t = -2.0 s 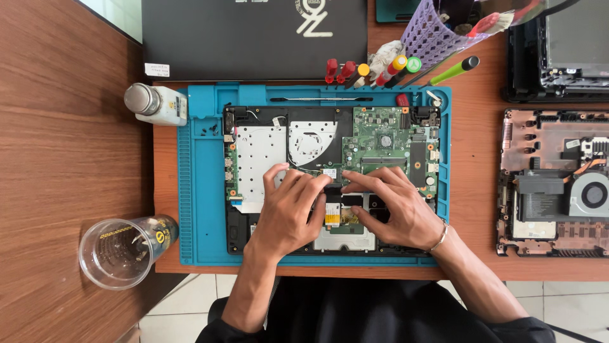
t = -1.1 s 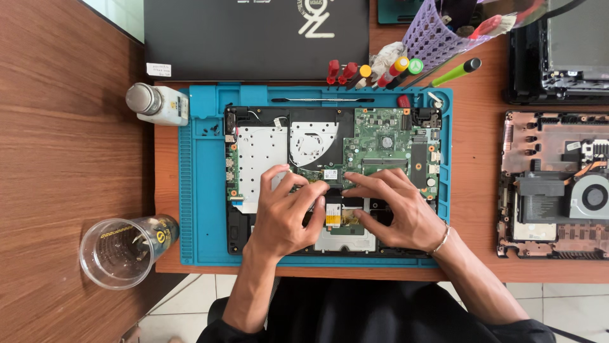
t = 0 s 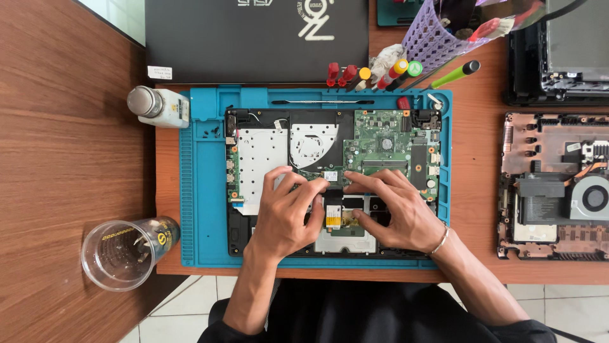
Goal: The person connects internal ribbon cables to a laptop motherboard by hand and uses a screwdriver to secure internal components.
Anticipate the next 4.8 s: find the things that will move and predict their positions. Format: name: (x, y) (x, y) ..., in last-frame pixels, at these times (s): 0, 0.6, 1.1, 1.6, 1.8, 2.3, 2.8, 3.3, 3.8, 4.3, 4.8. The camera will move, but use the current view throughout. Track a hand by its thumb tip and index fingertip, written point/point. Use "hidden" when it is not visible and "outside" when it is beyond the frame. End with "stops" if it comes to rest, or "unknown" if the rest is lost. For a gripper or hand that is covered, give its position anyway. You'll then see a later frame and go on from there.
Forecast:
right hand: (356, 214)/(348, 170) (352, 218)/(345, 171) (352, 219)/(345, 171) (352, 218)/(345, 171) (354, 218)/(345, 172) (353, 220)/(344, 172) (354, 219)/(342, 178) stops

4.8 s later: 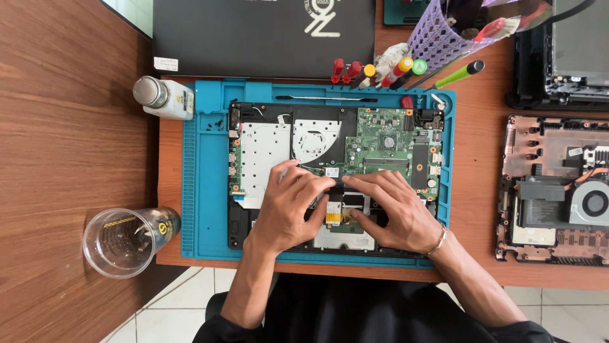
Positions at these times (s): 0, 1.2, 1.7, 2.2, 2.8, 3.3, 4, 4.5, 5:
left hand: (326, 195)/(332, 181) (325, 205)/(329, 193) (329, 202)/(327, 192) (329, 214)/(327, 210) (328, 215)/(329, 209) (328, 222)/(329, 213) (334, 223)/(333, 216) stops
right hand: (353, 214)/(347, 177) (363, 226)/(355, 207) (359, 224)/(362, 212) (356, 229)/(353, 211) (351, 227)/(350, 214) (354, 229)/(357, 215) (357, 224)/(357, 215) (361, 225)/(357, 219) (372, 226)/(356, 218)

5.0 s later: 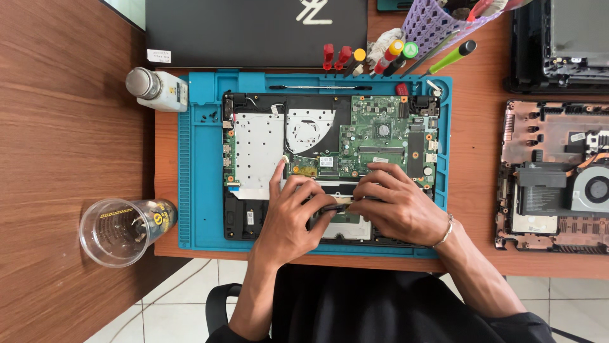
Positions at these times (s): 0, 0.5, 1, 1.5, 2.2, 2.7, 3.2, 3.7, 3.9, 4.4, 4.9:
black ribbon cable with white label and yellow tape: (335, 207) (336, 208) (336, 208) (335, 209) (335, 210) (331, 203) (331, 198) stops
left hand: (334, 213)/(333, 205) (333, 213)/(336, 205) (333, 213)/(336, 205) (333, 213)/(335, 205) (333, 213)/(336, 206) (317, 209)/(324, 192) (312, 214)/(316, 203) (318, 210)/(317, 204) (318, 207)/(316, 201) (310, 206)/(314, 201) (336, 226)/(337, 217)
right hand: (368, 216)/(352, 208) (356, 212)/(357, 200) (352, 212)/(357, 202) (356, 217)/(356, 210) (357, 217)/(356, 210) (354, 218)/(347, 202) (355, 214)/(350, 202) (352, 214)/(349, 202) (349, 218)/(345, 199) (348, 210)/(344, 198) (352, 210)/(346, 196)

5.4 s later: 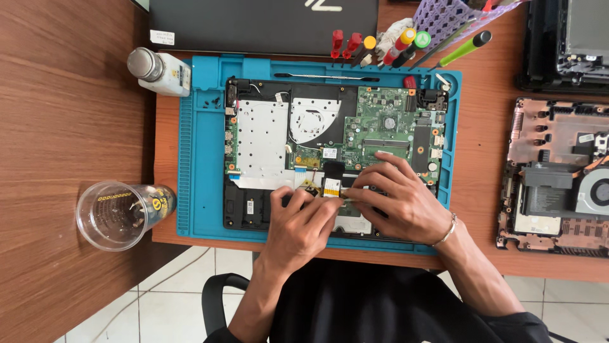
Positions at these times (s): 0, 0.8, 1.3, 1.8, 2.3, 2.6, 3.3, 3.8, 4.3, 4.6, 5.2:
left hand: (336, 209)/(338, 201) (317, 202)/(314, 197) (321, 194)/(316, 189) (299, 194)/(301, 184) (323, 197)/(323, 189) (315, 197)/(324, 189) (316, 205)/(328, 193) (333, 202)/(335, 190) stops
right hand: (357, 206)/(347, 190) (353, 205)/(350, 190) (352, 205)/(352, 193) (351, 201)/(354, 192) (352, 201)/(354, 190) (350, 210)/(341, 187) (366, 199)/(357, 187) (367, 221)/(358, 184) (372, 213)/(375, 205) (375, 197)/(380, 192) (376, 192)/(378, 184)

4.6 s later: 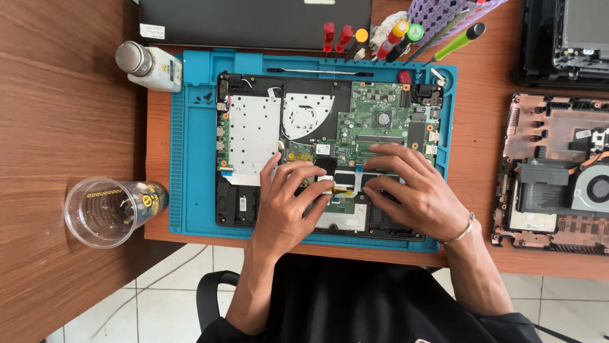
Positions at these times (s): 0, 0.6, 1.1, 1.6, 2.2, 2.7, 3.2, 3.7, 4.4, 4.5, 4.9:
green screwdriver with black cap: (454, 46) (454, 46) (454, 46) (454, 46) (454, 46) (454, 46) (454, 46) (454, 46) (477, 70) (468, 86) (372, 148)
black ribbon cable with white label and yellow tape: (325, 179) (326, 179) (324, 179) (325, 180) (325, 185) (327, 188) (329, 209) hidden hidden hidden hidden
left hand: (328, 196)/(330, 186) (328, 198)/(331, 187) (328, 197)/(328, 187) (327, 199)/(326, 188) (320, 206)/(317, 193) (326, 183)/(322, 181) (380, 144)/(387, 129) (436, 90)/(435, 52) (445, 86)/(445, 75) (440, 103)/(442, 90) (375, 153)/(375, 140)
right hand: (369, 193)/(374, 188) (370, 188)/(372, 179) (361, 202)/(357, 189) (365, 192)/(365, 184) (359, 198)/(361, 190) (368, 198)/(374, 181) (428, 145)/(432, 135) (447, 141)/(463, 105) (455, 138)/(469, 106) (452, 138)/(466, 108) (400, 190)/(406, 151)

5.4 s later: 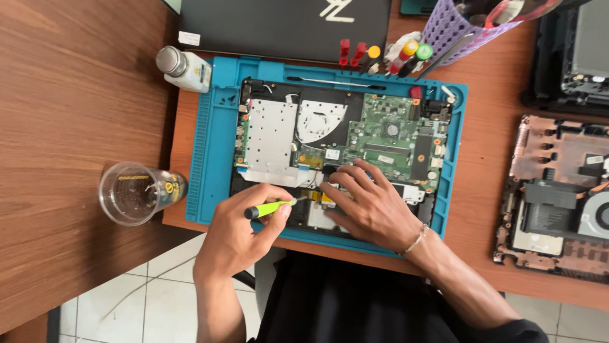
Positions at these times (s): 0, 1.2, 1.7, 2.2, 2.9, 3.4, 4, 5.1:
green screwdriver with black cap: (275, 207) (276, 207) (295, 213) (296, 205) (297, 202) (292, 198) (285, 195) hidden
black ribbon cable with white label and yellow tape: (327, 189) (314, 188) (314, 187) (316, 181) stops
left hand: (288, 207)/(287, 201) (294, 208)/(287, 203) (299, 218)/(302, 201) (312, 199)/(304, 195) (323, 215)/(301, 194) (310, 203)/(299, 189) (305, 199)/(292, 191) (290, 209)/(297, 195)

